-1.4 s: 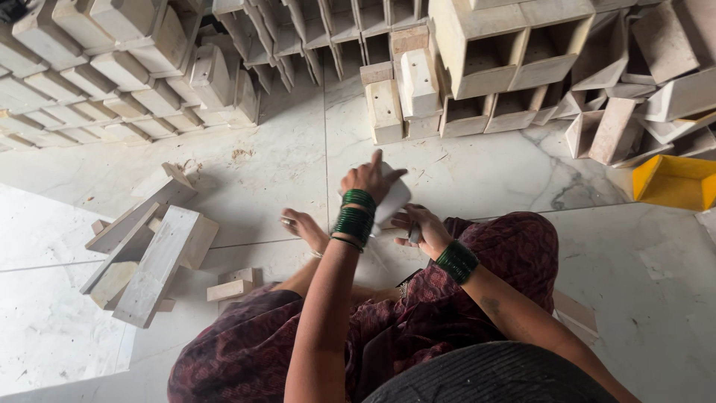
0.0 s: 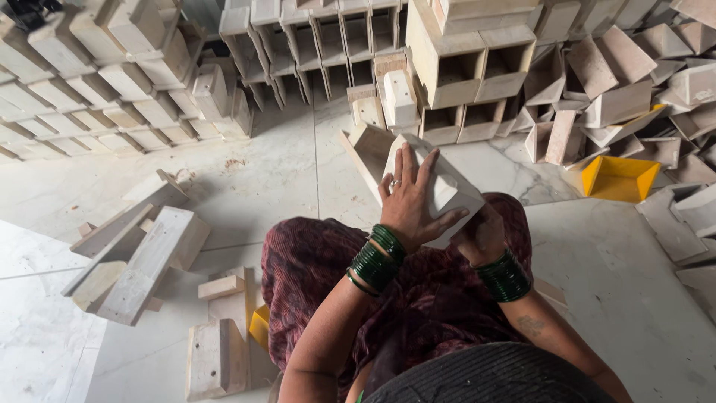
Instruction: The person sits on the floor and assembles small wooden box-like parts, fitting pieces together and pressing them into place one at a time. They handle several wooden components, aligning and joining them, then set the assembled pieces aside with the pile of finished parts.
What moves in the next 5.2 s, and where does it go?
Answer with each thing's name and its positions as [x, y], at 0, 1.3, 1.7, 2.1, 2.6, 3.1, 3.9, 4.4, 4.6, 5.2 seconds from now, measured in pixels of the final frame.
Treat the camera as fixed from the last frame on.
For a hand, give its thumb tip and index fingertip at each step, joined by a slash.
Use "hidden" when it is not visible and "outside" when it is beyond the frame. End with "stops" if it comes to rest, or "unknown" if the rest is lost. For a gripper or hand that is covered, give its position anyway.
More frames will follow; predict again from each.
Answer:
whitewashed wooden bracket assembly: [412, 179] [351, 186] [347, 185] [335, 179] [335, 183] [336, 181] [339, 177] [337, 185] [341, 193] [366, 226]
folded dark sandpaper pieces: hidden [366, 166] [347, 161] [336, 155] [336, 158] [340, 155] [346, 159] [347, 174] [357, 193] [407, 224]
left hand: [465, 217]/[432, 151] [332, 168]/[332, 169] [342, 163]/[339, 162] [363, 260]/[357, 241] [251, 291]/[265, 274] [305, 328]/[321, 318] [290, 334]/[298, 322] [330, 210]/[327, 198] [333, 226]/[327, 213] [381, 251]/[342, 217]
right hand: [476, 201]/[457, 189] [359, 164]/[356, 150] [348, 168]/[339, 148] [340, 164]/[329, 145] [339, 170]/[327, 150] [345, 168]/[332, 147] [349, 165]/[340, 146] [346, 186]/[336, 165] [354, 202]/[347, 181] [401, 224]/[398, 214]

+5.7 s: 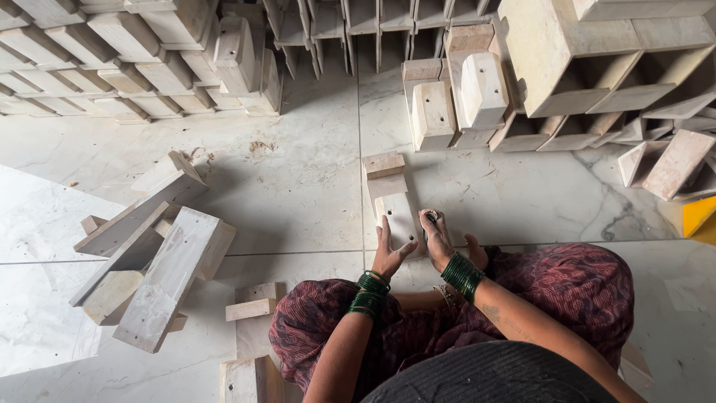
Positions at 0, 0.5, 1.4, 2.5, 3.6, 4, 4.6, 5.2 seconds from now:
whitewashed wooden bracket assembly: [392, 209] [392, 204] [389, 199] [401, 198] [434, 89] [435, 119] stops
folded dark sandpaper pieces: [430, 218] [408, 244] [389, 249] [381, 243] [406, 257] [415, 294] [406, 283] hidden
left hand: [418, 243]/[383, 214] [423, 253]/[407, 228] [403, 251]/[395, 242] [391, 235]/[390, 235] [416, 261]/[411, 255] [422, 306]/[418, 295] [405, 295]/[407, 281] [378, 301]/[382, 288]
right hand: [422, 210]/[420, 205] [408, 245]/[401, 222] [401, 262]/[374, 212] [408, 214]/[411, 167] [421, 126]/[437, 87] [566, 229]/[566, 205] [567, 304]/[579, 281] [543, 301]/[558, 282]

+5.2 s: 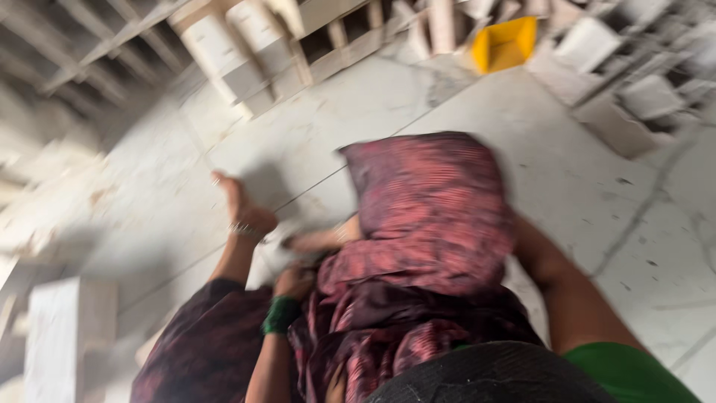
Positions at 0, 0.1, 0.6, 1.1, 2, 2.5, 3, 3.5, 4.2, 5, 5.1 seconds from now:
folded dark sandpaper pieces: hidden hidden hidden hidden [395, 296] outside [362, 270] [341, 280] hidden hidden hidden
small dusty rag: hidden hidden hidden hidden hidden hidden hidden [331, 236] [330, 223] [251, 184] [290, 167]
left hand: [317, 267]/[317, 255] [351, 291]/[355, 274] [381, 306]/[376, 297] [365, 277]/[357, 264] [388, 302]/[376, 288] [226, 389]/[234, 388] [353, 276]/[352, 279] [344, 302]/[344, 302] [335, 275]/[334, 271] [342, 284]/[343, 282] [339, 274]/[342, 271]
right hand: [441, 180]/[443, 159] [445, 163]/[445, 143] [385, 105]/[364, 83] [398, 247]/[399, 245] [301, 317]/[298, 321] [302, 248]/[297, 244] [351, 253]/[330, 260] [336, 223]/[342, 221] [329, 208]/[322, 218] [275, 171]/[254, 162] [308, 139]/[292, 129]

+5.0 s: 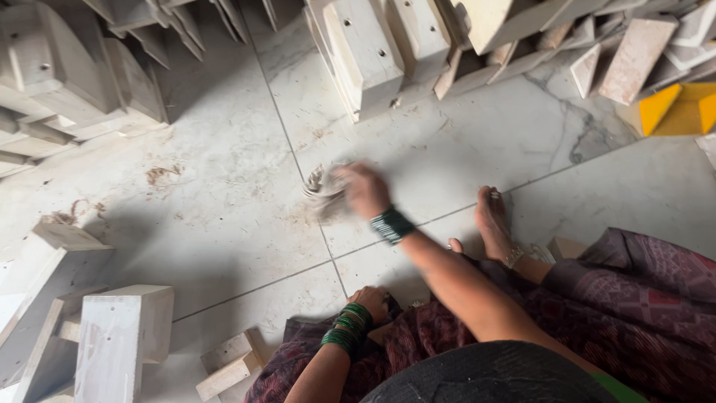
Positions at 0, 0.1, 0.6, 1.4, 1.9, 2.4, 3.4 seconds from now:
folded dark sandpaper pieces: hidden hidden [389, 317] [400, 303] [406, 295] [392, 218] [445, 147]
small dusty rag: [326, 190] [372, 180] [412, 124] [312, 158] [341, 192] [395, 217] [369, 239]
left hand: [385, 305]/[383, 299] [385, 295]/[386, 288] [380, 328]/[388, 318] [383, 302]/[384, 300] [401, 305]/[398, 291] [391, 230]/[387, 224] outside
right hand: [354, 181]/[334, 167] [400, 153]/[385, 138] [427, 165]/[418, 123] [328, 168]/[311, 163] [350, 207]/[333, 197] [392, 218]/[375, 208] [388, 260]/[373, 251]

